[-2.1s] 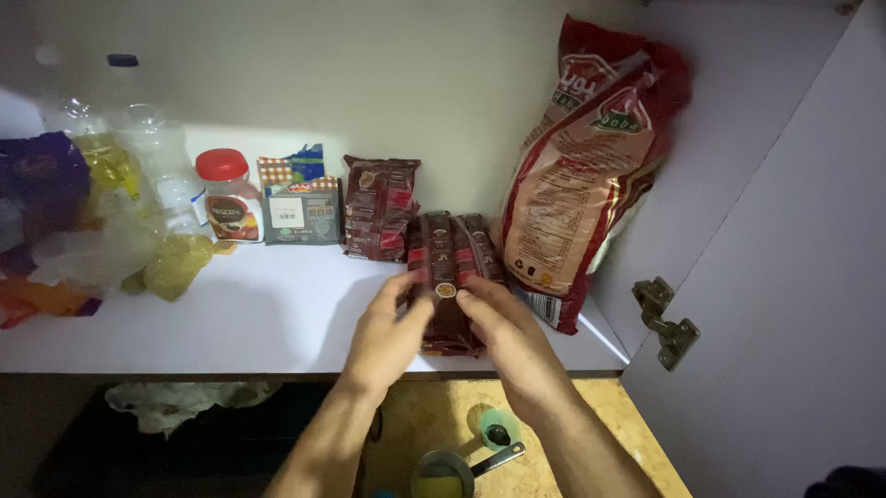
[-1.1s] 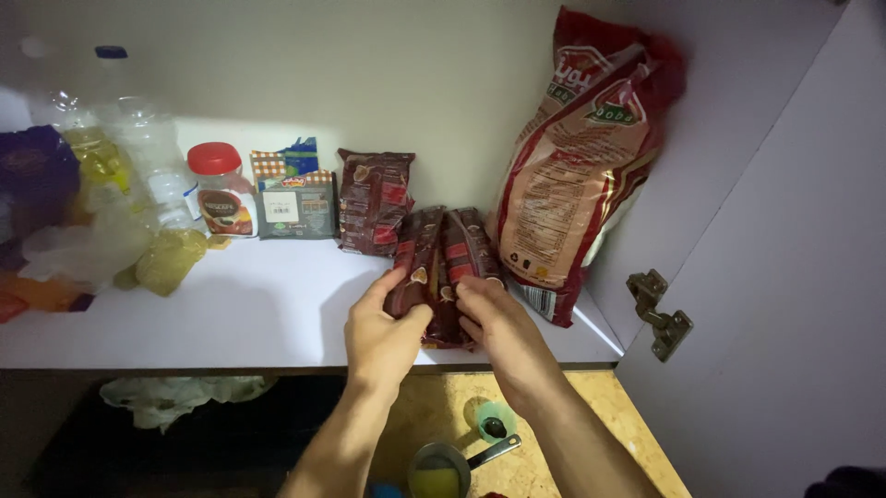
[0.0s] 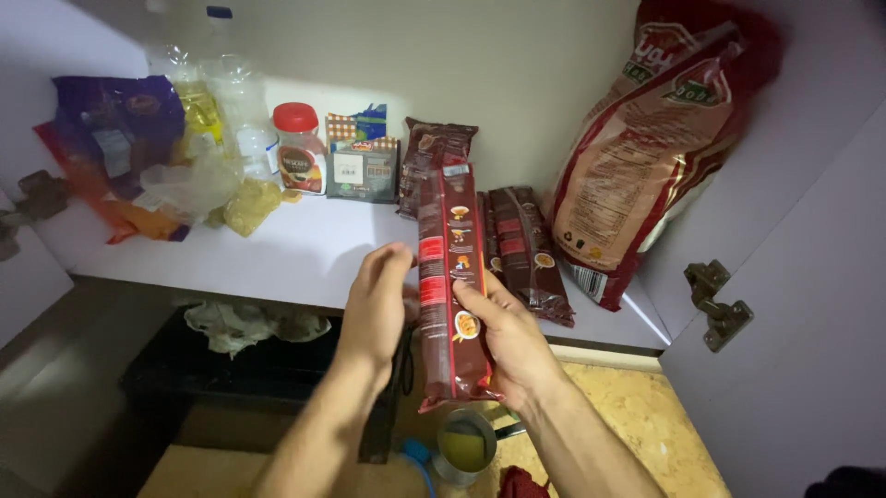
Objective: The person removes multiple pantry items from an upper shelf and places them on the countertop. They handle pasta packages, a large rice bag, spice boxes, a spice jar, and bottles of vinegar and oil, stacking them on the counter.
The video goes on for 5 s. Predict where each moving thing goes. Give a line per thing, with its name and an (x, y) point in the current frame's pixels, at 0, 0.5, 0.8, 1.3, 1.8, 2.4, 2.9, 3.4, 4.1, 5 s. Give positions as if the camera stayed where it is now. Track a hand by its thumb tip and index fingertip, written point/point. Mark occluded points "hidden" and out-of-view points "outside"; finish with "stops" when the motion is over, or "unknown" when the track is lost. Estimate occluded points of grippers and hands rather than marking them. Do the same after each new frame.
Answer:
red and brown spaghetti pack: (451, 281) (419, 317) (389, 338) (291, 421) outside outside outside outside outside (429, 473)
left hand: (402, 253)/(411, 246) (408, 274)/(422, 272) (379, 299)/(388, 296) (271, 390)/(281, 386) (267, 469)/(277, 461) outside outside outside outside (422, 483)/(417, 473)
right hand: (459, 283)/(442, 264) (428, 330)/(413, 308) (402, 356)/(387, 328) (310, 436)/(299, 409) outside/(301, 487) outside outside outside outside outside/(441, 483)

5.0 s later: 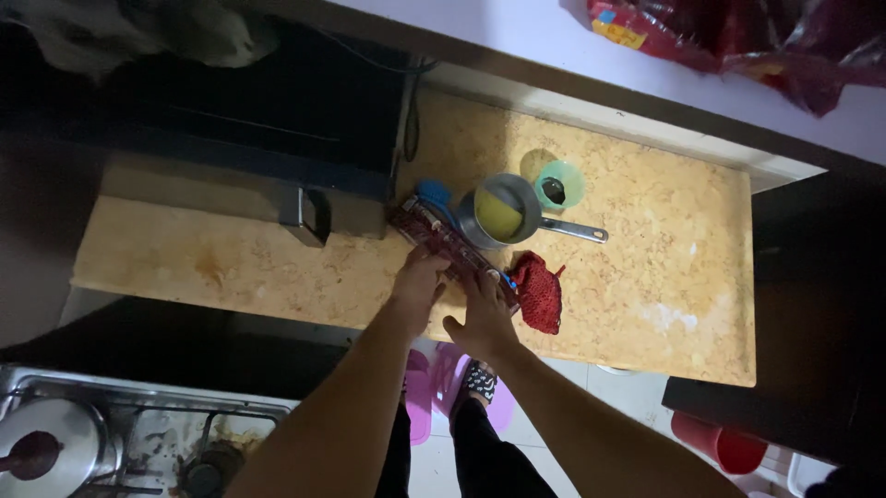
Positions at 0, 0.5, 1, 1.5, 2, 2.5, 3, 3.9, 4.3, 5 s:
red and brown spaghetti pack: (455, 255) (475, 277) stops
red and brown spaghetti pack: (796, 35) (796, 35) (796, 35) outside outside outside outside outside (557, 16) (530, 56)
left hand: (444, 263)/(439, 243) (438, 257)/(445, 242) (646, 429)/(668, 341) unknown
right hand: (448, 320)/(468, 268) (461, 287)/(458, 265) (729, 444)/(713, 415) unknown

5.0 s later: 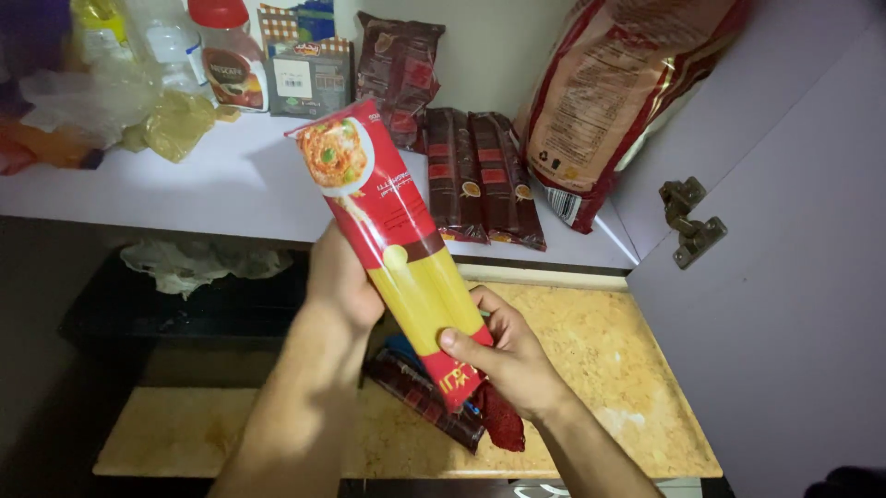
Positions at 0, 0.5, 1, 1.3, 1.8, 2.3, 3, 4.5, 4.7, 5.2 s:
red and brown spaghetti pack: (396, 252) (401, 270) (399, 296) (394, 348) (405, 406) (426, 438) (420, 424) (436, 396) stops
left hand: (362, 196)/(384, 191) (375, 222)/(379, 207) (363, 264)/(365, 245) (357, 325)/(356, 307) (368, 382)/(368, 376) (386, 416)/(390, 416) (398, 423)/(396, 416) (411, 387)/(414, 381) (395, 330)/(403, 328) (403, 223)/(407, 213)
right hand: (445, 334)/(445, 315) (442, 343)/(450, 326) (451, 359)/(457, 344) (452, 402)/(455, 384) (463, 442)/(456, 436) (478, 462)/(476, 455) (476, 448)/(473, 447) (443, 361)/(437, 363) (426, 330)/(421, 331) (449, 257)/(450, 255)

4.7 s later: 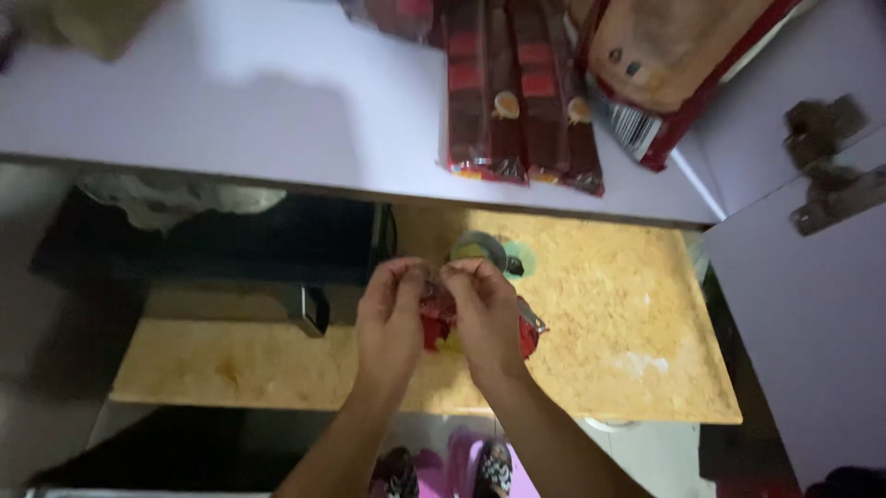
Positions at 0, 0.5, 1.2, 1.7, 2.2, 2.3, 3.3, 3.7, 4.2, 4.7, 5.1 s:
red and brown spaghetti pack: (556, 91) (556, 91) (568, 68) (589, 52) (554, 23) (509, 67) (448, 136) (454, 144) (434, 182) (406, 276) (418, 346)
left hand: (414, 272)/(424, 268) (429, 139)/(436, 122) (542, 91)/(548, 67) (539, 84)/(544, 67) outside outside (439, 111)/(483, 110) (412, 96)/(439, 87) (424, 149)/(441, 134) (394, 254)/(414, 254) (403, 332)/(406, 327)
right hand: (451, 273)/(445, 273) (496, 194)/(496, 189) (558, 139)/(626, 73) (653, 79)/(666, 56) (642, 143)/(660, 76) (564, 184)/(604, 103) (546, 204)/(442, 250) (506, 219)/(489, 205) (483, 255)/(456, 253) (447, 333)/(435, 320) (463, 380)/(459, 372)

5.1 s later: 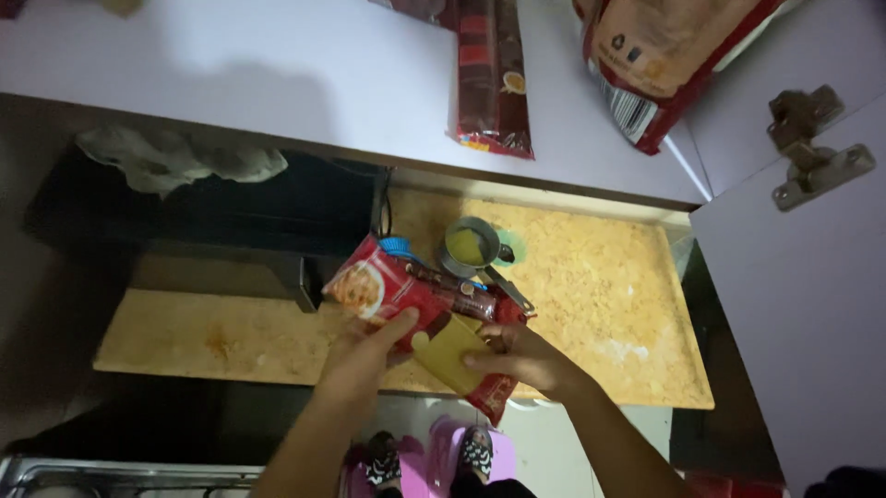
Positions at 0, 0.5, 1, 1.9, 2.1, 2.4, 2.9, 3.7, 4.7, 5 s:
red and brown spaghetti pack: (422, 326) (447, 344) (444, 314) (439, 296) (441, 303) (444, 298) (477, 312) stops
red and brown spaghetti pack: (491, 72) (491, 72) (491, 72) (491, 72) (491, 72) (491, 72) (491, 72) (491, 72) (534, 19) (554, 18)
left hand: (410, 312)/(413, 307) (426, 332)/(433, 341) (430, 304)/(431, 304) (428, 312)/(429, 311) (421, 321)/(423, 318) (432, 304)/(434, 297) (455, 259)/(461, 245) (559, 55)/(563, 25) (567, 47)/(546, 46) (598, 48)/(596, 40)
right hand: (467, 362)/(462, 354) (526, 344)/(519, 342) (517, 356)/(510, 357) (477, 329)/(475, 296) (472, 339)/(475, 312) (469, 330)/(472, 312) (485, 256)/(476, 253) (611, 110)/(622, 69) (536, 96)/(572, 56) (570, 62)/(610, 50)

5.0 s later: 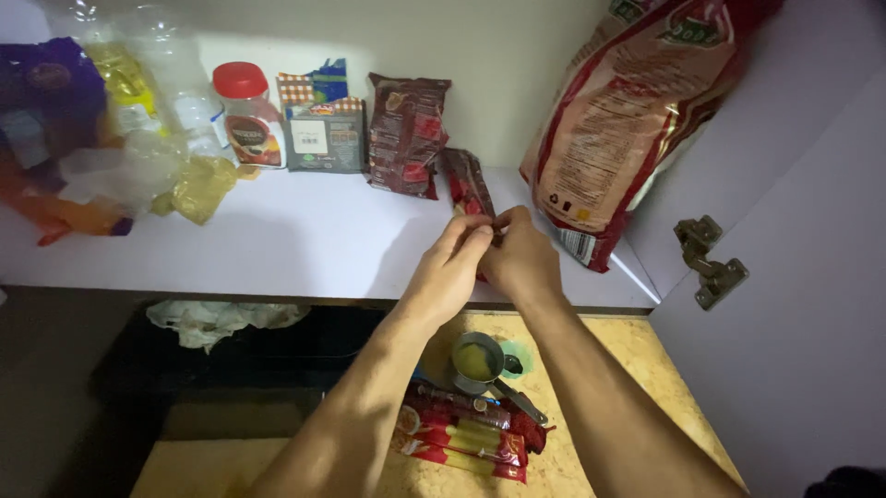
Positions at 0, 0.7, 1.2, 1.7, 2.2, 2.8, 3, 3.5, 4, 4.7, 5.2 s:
red and brown spaghetti pack: (471, 205) (490, 245) (477, 287) (424, 351) (421, 430) (450, 455) (452, 446) (447, 429) (443, 422) (447, 407) (447, 407)
left hand: (484, 231)/(488, 223) (491, 229)/(505, 227) (491, 285)/(488, 273) (413, 335)/(413, 328) (395, 423)/(395, 409) (429, 441)/(438, 447) (432, 431)/(435, 436) (423, 421)/(425, 423) (430, 423)/(437, 435) (434, 337)/(442, 336) (456, 244)/(461, 240)
right hand: (477, 236)/(504, 224) (552, 310)/(524, 300) (509, 346)/(484, 334) (490, 393)/(465, 383) (503, 447)/(480, 431) (520, 465)/(510, 459) (515, 452)/(514, 452) (502, 441)/(500, 436) (502, 437)/(509, 442) (466, 345)/(462, 349) (514, 256)/(510, 259)

